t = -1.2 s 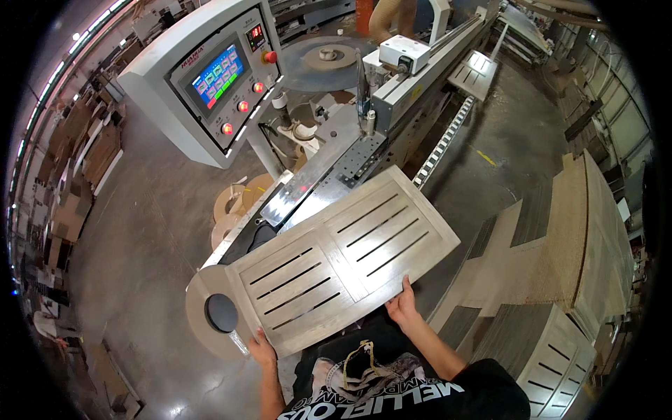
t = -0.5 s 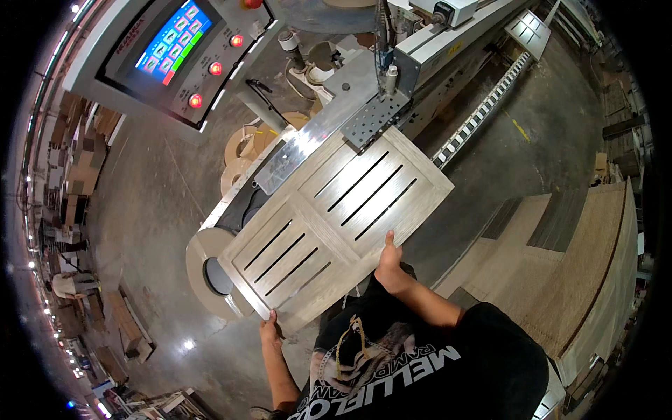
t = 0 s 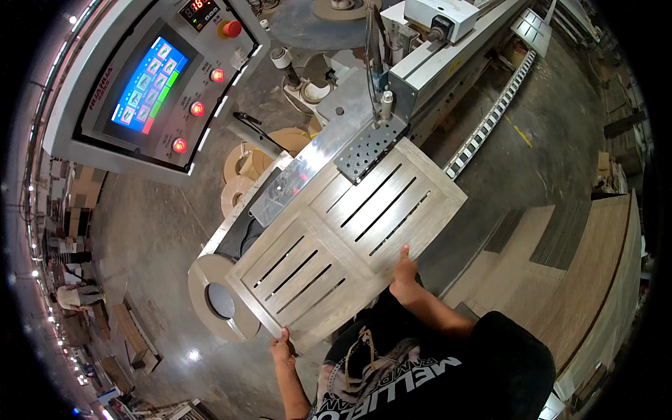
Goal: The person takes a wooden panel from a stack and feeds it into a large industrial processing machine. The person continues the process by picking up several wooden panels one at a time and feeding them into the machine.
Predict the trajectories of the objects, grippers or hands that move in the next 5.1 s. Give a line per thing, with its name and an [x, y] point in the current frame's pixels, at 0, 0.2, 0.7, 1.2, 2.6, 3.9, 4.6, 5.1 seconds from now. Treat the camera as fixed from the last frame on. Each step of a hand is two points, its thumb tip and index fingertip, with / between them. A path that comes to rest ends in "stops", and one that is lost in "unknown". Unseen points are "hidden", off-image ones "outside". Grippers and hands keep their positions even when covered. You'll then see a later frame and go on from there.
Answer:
slotted wooden panel: [341, 244] [360, 230] [394, 211] [419, 190] [565, 50] stops
slotted wooden panel: [553, 408] hidden hidden hidden outside [391, 354] [312, 289] [322, 266]
left hand: [285, 330]/[284, 331] [295, 322]/[292, 321] [326, 293]/[310, 289] [332, 262]/[318, 253] [343, 245]/[330, 221] [281, 258]/[288, 265] [246, 326]/[252, 330] [257, 331]/[259, 333]
right hand: [406, 245]/[401, 249] [417, 231]/[413, 232] [443, 193]/[436, 200] [411, 242]/[401, 244] [485, 409]/[491, 417] outside/[415, 390] [392, 280]/[376, 274] [387, 260]/[380, 267]

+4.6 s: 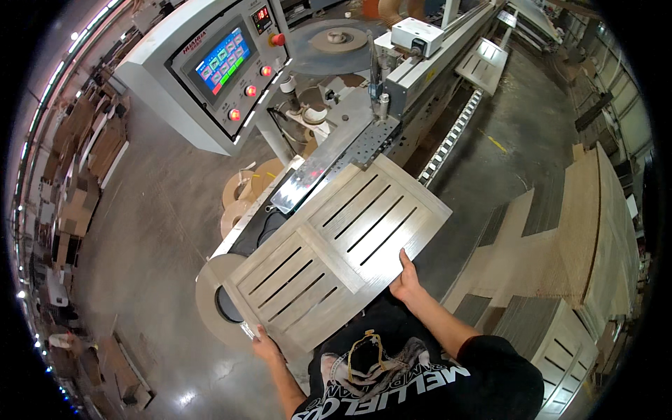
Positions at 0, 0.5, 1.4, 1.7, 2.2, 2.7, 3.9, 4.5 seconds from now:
slotted wooden panel: [336, 255] [343, 236] [383, 193] [398, 178] [414, 160] [442, 144] [567, 216] [567, 216]
slotted wooden panel: [565, 362] [565, 362] [565, 362] [565, 362] [565, 362] [565, 362] [559, 357] [521, 336]
left hand: [258, 326]/[263, 334] [270, 333]/[271, 337] [302, 295]/[298, 301] [322, 274]/[318, 282] [336, 242]/[318, 234] [336, 250]/[319, 230] [400, 274]/[398, 263] [483, 315]/[483, 314]
right hand: [403, 249]/[387, 251] [394, 238]/[388, 250] [421, 191]/[417, 208] [431, 179]/[427, 191] [411, 239]/[406, 248] [423, 217]/[429, 217] [512, 367]/[528, 371] [483, 416]/[469, 397]

